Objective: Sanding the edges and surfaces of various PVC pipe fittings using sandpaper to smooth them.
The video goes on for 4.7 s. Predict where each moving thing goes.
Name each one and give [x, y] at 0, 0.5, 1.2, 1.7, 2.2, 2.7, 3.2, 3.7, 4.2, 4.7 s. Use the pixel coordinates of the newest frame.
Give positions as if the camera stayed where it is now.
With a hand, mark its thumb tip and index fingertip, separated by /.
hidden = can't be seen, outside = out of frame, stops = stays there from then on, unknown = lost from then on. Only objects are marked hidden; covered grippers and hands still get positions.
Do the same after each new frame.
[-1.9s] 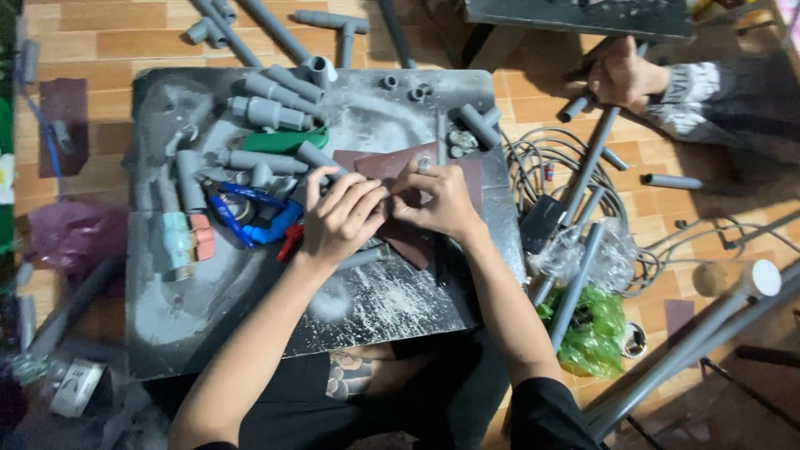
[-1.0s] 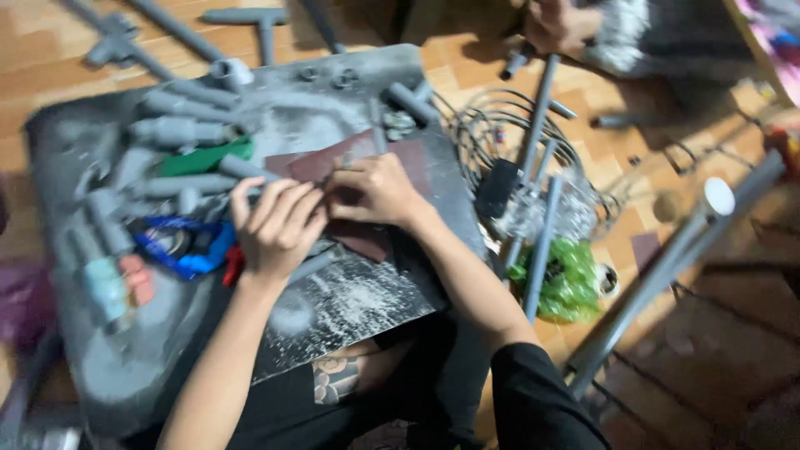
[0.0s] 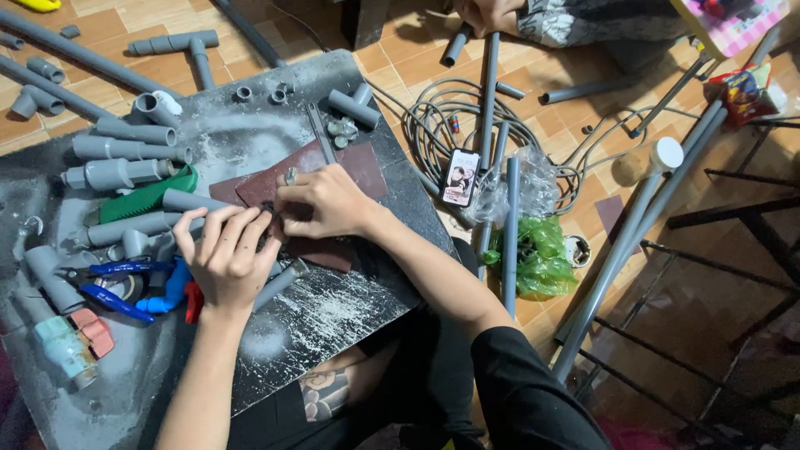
small grey PVC ring: [268, 207] [270, 214] [260, 217] [251, 214] [243, 215] hidden hidden hidden hidden hidden
left hand: [261, 213]/[269, 215] [265, 214]/[269, 219] [261, 215]/[249, 209] [256, 216]/[248, 223] [251, 218]/[248, 219] [254, 219]/[258, 212] [275, 226]/[267, 218] stops
right hand: [286, 223]/[271, 202] [286, 225]/[271, 208] [280, 221]/[283, 200] [264, 209]/[259, 205] [261, 213]/[247, 211] [290, 178]/[283, 175] [304, 195]/[295, 179] [299, 200]/[289, 189] [299, 198]/[296, 187] [303, 217]/[296, 209]

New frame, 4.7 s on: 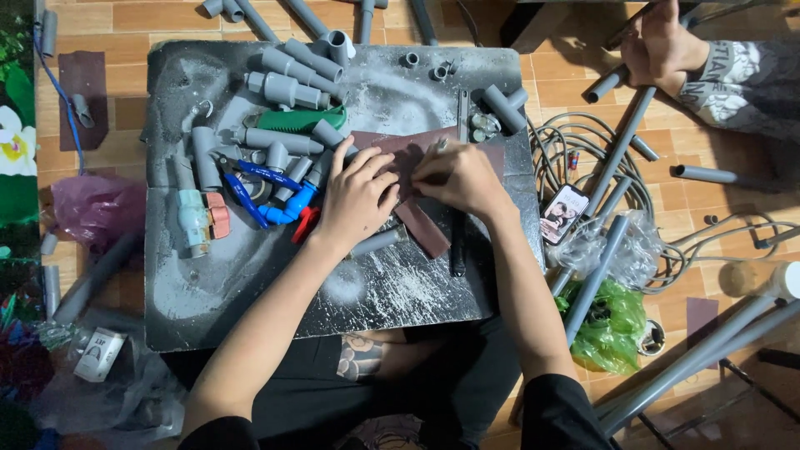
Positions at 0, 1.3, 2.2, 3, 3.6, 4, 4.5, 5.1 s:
right hand: [421, 186]/[419, 176] [433, 156]/[441, 154] [424, 169]/[430, 159] [421, 184]/[427, 174] [421, 173]/[427, 163] [431, 148]/[439, 142] [430, 149]/[435, 141] [420, 158]/[429, 149]

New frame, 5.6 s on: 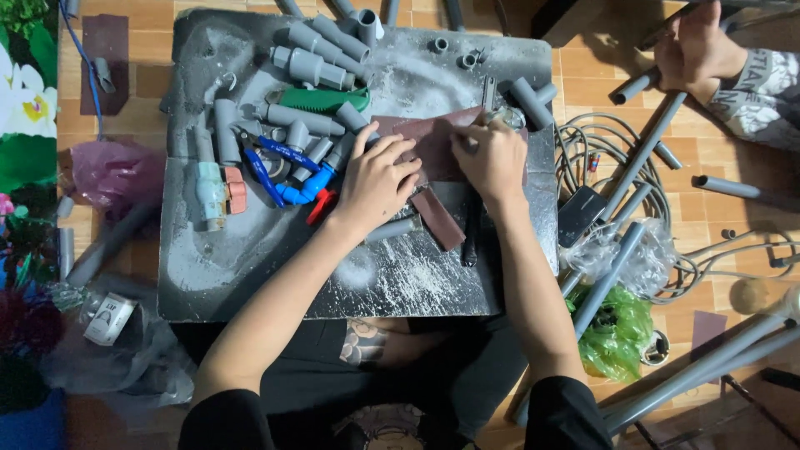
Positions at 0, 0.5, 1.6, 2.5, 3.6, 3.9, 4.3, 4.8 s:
left hand: [415, 171]/[418, 164] [414, 172]/[417, 164] [418, 171]/[420, 153] [408, 173]/[413, 111] [408, 176]/[418, 141] [410, 177]/[420, 129] [411, 177]/[420, 118] [410, 176]/[420, 119]
right hand: [454, 140]/[460, 133] [453, 142]/[459, 137] [444, 162]/[442, 149] [432, 143]/[435, 134] [411, 160]/[419, 149] [416, 155]/[420, 147] [427, 141]/[435, 133] [427, 140]/[437, 137]

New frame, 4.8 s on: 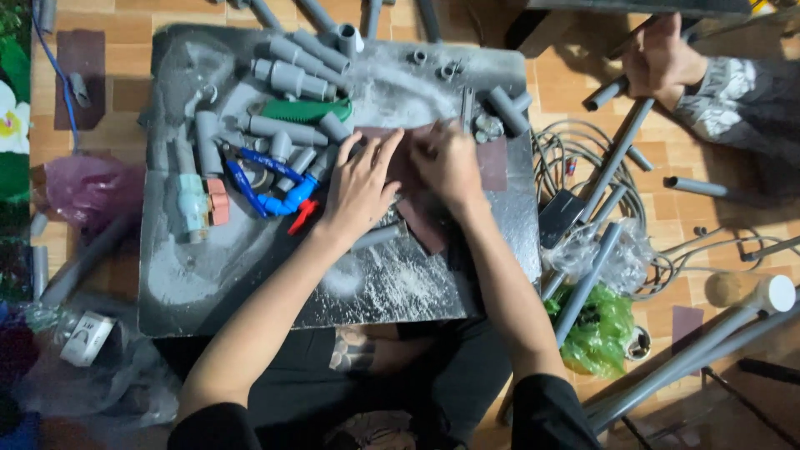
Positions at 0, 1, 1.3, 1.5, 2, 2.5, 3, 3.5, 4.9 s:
left hand: [395, 184]/[402, 129] [396, 184]/[403, 137] [397, 184]/[401, 138] [396, 183]/[401, 136] [396, 185]/[402, 141] stops
right hand: [410, 150]/[420, 146] [413, 164]/[410, 151] [415, 164]/[410, 153] [424, 150]/[422, 140] [407, 168]/[404, 157] [411, 168]/[408, 160] [425, 157]/[429, 146] [425, 146]/[430, 139] [408, 163]/[410, 157]

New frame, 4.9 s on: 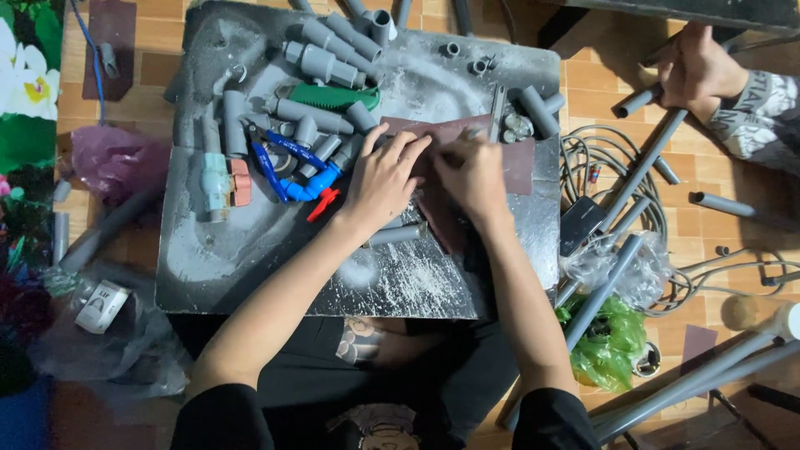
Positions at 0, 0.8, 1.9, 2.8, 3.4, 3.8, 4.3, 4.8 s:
small grey PVC ring: hidden hidden hidden [444, 153] [439, 164] [438, 161] [441, 160] [430, 165]
left hand: [418, 179]/[426, 140] [418, 181]/[427, 142] [420, 182]/[429, 143] [428, 155]/[438, 153] [443, 156]/[439, 157] [438, 150]/[437, 154] [441, 155]/[433, 155] [436, 157]/[427, 155]
right hand: [436, 160]/[438, 153] [445, 157]/[446, 148] [452, 156]/[451, 147] [452, 147]/[446, 143] [437, 158]/[435, 155] [432, 172]/[433, 157] stops

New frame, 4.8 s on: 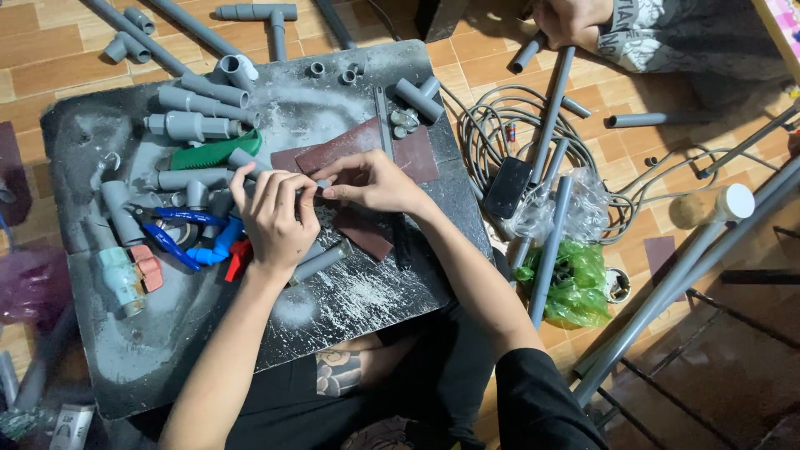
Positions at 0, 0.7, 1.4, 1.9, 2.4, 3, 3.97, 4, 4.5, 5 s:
small grey PVC ring: [320, 189] [331, 184] [327, 181] [326, 180] [328, 180] [332, 181] stops
black smartphone: [508, 188] [513, 184] [517, 181] [533, 182] [535, 185] [532, 194] [539, 201] [539, 201] [543, 200] [545, 199]
left hand: [317, 181]/[311, 181] [337, 183]/[329, 175] [336, 180]/[324, 170] [327, 183]/[322, 173] [329, 185]/[325, 173] [333, 185]/[329, 175] stops
right hand: [326, 195]/[317, 177] [479, 143]/[477, 122] [490, 200]/[533, 189] [502, 193]/[543, 197] [511, 224]/[544, 184] [509, 234]/[540, 187] [519, 237]/[550, 197] [519, 238]/[551, 197] [524, 234]/[548, 195] [536, 221]/[548, 192]

